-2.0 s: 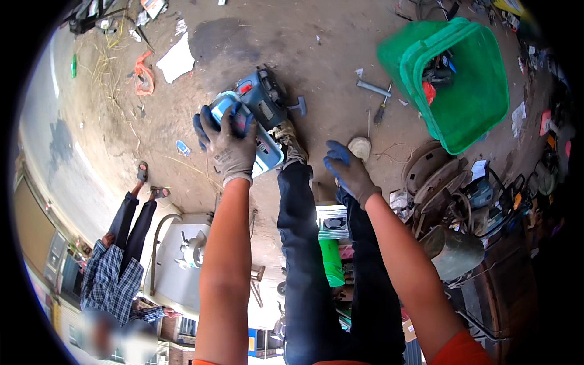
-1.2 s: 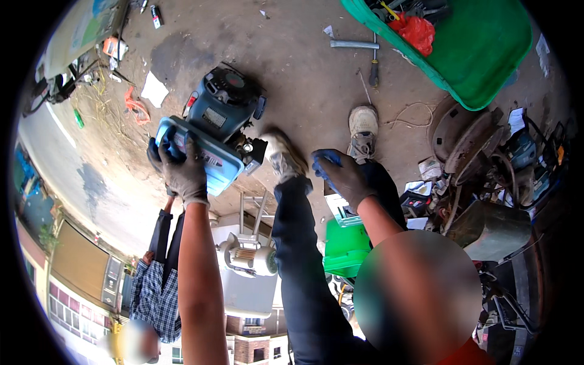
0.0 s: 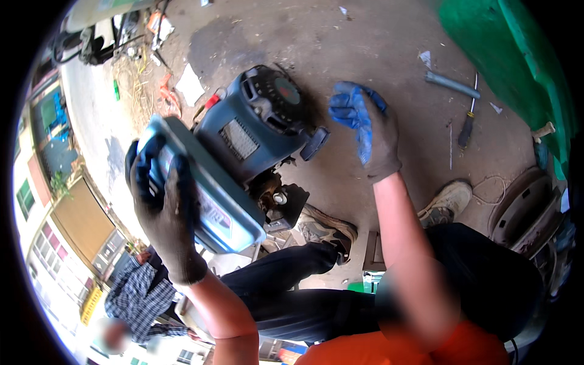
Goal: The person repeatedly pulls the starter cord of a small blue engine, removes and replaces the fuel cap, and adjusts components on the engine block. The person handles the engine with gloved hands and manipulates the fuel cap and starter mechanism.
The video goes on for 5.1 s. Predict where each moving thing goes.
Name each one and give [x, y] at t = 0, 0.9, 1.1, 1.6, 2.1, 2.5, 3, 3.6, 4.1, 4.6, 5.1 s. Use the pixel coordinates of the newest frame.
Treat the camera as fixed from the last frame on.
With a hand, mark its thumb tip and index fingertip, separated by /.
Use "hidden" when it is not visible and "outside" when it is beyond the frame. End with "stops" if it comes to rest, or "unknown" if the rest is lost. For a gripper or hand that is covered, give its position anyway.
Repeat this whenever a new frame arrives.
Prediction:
small blue engine: [233, 155] [233, 159] [234, 154] [233, 154] [225, 171] [235, 159] [230, 163] [227, 161] [228, 155] [234, 153] [236, 148]
left hand: [175, 160]/[149, 145] [170, 133]/[157, 110] [167, 127]/[156, 105] [163, 124]/[150, 106] [158, 131]/[138, 109] [164, 112]/[141, 98] [161, 120]/[143, 108] [158, 121]/[140, 109] [166, 113]/[141, 105] [151, 107]/[138, 94] [153, 102]/[138, 90]
right hand: [360, 90]/[343, 86] [340, 143]/[321, 123] [336, 151]/[316, 133] [247, 226]/[240, 156] [266, 174]/[193, 157] [269, 158]/[197, 145] [270, 167]/[207, 143] [265, 166]/[202, 145] [270, 159]/[211, 134] [281, 176]/[242, 137] [287, 162]/[256, 134]

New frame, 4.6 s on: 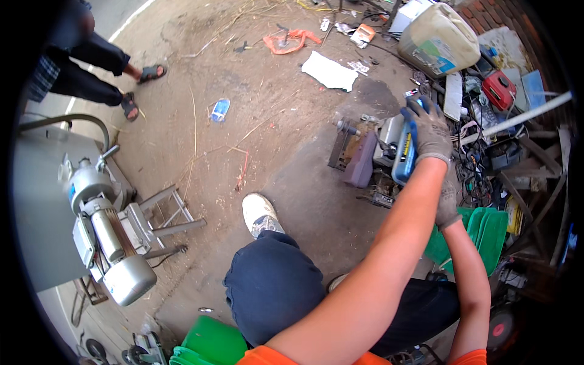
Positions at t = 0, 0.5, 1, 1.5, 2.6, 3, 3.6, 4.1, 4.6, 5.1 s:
small blue engine: [383, 153] [384, 153] [400, 158] [391, 149] [410, 151] [413, 152] [401, 159] [420, 150] [425, 146] [427, 143]
starter cord pull handle: hidden hidden hidden [438, 168] [406, 198] [405, 204] [394, 208] [386, 211] [369, 191] [372, 185]
left hand: [438, 123]/[432, 103] [440, 126]/[434, 105] [434, 132]/[425, 96] [425, 128]/[423, 88] [407, 141]/[417, 112] [409, 150]/[416, 118] [403, 152]/[407, 123] [415, 149]/[421, 117] [420, 150]/[425, 118] [424, 146]/[427, 115]
right hand: [415, 192]/[421, 168] [414, 191]/[419, 172] [413, 188]/[421, 158] [437, 186]/[435, 173] [413, 197]/[401, 203] [413, 194]/[398, 204] unknown

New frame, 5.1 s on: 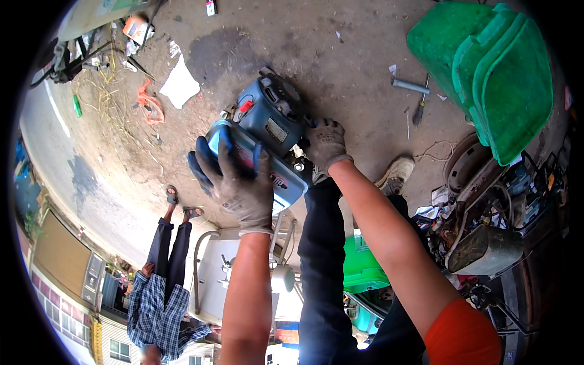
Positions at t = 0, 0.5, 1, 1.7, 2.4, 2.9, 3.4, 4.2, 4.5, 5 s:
small blue engine: [263, 139] [261, 138] [263, 142] [259, 165] [273, 161] [265, 155] [279, 181] [295, 228] [281, 208] [309, 167]
left hand: [266, 148]/[221, 132] [262, 151]/[220, 134] [260, 151]/[213, 136] [235, 157]/[206, 141] [243, 142]/[191, 141] [217, 124]/[204, 116] [228, 155]/[214, 125] [235, 236]/[227, 211] [224, 211]/[218, 185] [240, 162]/[225, 136]
right hand: [305, 142]/[305, 135] [306, 144]/[305, 134] [319, 151]/[319, 119] [296, 176]/[249, 144] [280, 177]/[290, 137] [284, 186]/[305, 167] [310, 203]/[328, 190] [325, 235]/[339, 218] [305, 214]/[320, 201] [345, 177]/[352, 162]

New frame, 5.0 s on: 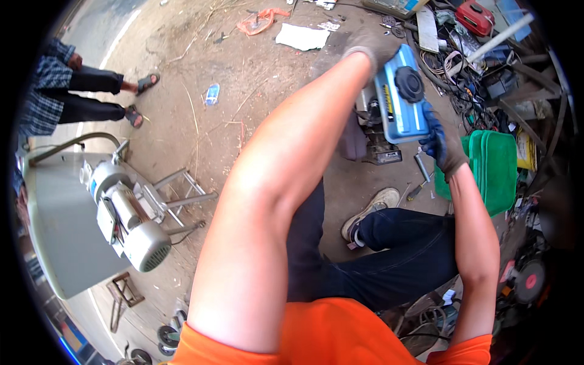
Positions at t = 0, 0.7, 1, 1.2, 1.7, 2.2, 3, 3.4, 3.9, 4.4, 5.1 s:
small blue engine: [391, 102] [413, 105] [393, 96] [382, 98] [366, 97] [366, 100] [355, 101] [353, 100] [357, 100] [357, 106] [355, 105]
left hand: [398, 45]/[381, 41] [407, 33]/[397, 42] [375, 28]/[379, 36] [375, 42]/[374, 45] [360, 38]/[361, 40] [360, 42]/[362, 48] [354, 41]/[346, 49] [355, 44]/[344, 50] [365, 51]/[351, 54] [369, 60]/[339, 54] [371, 57]/[340, 47]
right hand: [427, 108]/[421, 118] [452, 102]/[448, 116] [436, 97]/[432, 106] [421, 102]/[418, 118] [400, 106]/[399, 119] [397, 112]/[396, 125] [382, 111]/[384, 127] [369, 114]/[371, 129] [374, 117]/[372, 132] [375, 124]/[375, 140] [364, 127]/[366, 134]

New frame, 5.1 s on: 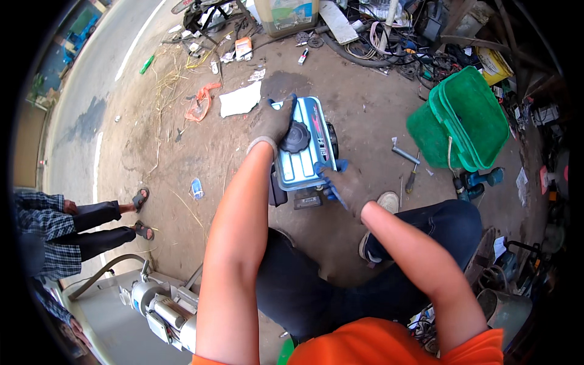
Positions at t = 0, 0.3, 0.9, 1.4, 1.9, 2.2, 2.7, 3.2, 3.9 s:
small blue engine: [303, 151] [303, 149] [303, 140] [301, 138] [298, 135] [295, 135] [295, 133] [291, 129] [290, 131]
left hand: [292, 98]/[266, 102] [296, 105]/[262, 102] [306, 124]/[266, 97] [303, 119]/[267, 95] [300, 115]/[264, 93] [299, 114]/[264, 93] [296, 112]/[262, 95] [293, 109]/[256, 95] [290, 107]/[253, 95]
right hand: [318, 168]/[326, 169] [317, 167]/[320, 170] [335, 150]/[330, 154] [356, 144]/[351, 147] [354, 145]/[349, 146] [348, 147]/[343, 150] [296, 193]/[305, 183] [294, 170]/[299, 171] [333, 140]/[331, 151]

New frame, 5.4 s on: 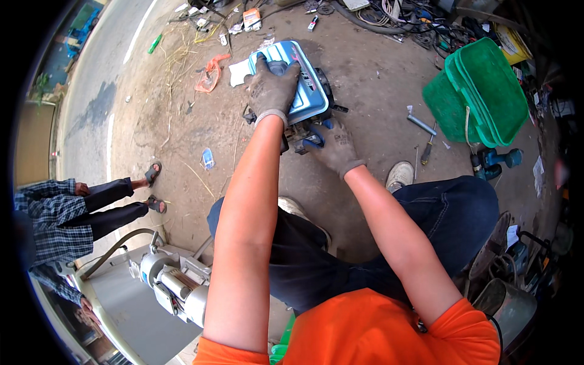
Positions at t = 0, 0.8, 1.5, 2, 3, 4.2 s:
small blue engine: [297, 93] [299, 94] [302, 87] [302, 83] [297, 75] [300, 80]
starter cord pull handle: [340, 109] [343, 88] [360, 96] [362, 116] [335, 95] hidden
left hand: [296, 68]/[258, 59] [298, 75]/[279, 46] [294, 87]/[271, 62] [299, 85]/[278, 60] [300, 71]/[281, 50] [265, 41]/[263, 50]
right hand: [307, 145]/[312, 124] [323, 103]/[326, 109] [344, 111]/[350, 130] [350, 122]/[356, 143] [369, 118]/[367, 121] [324, 62]/[338, 75]

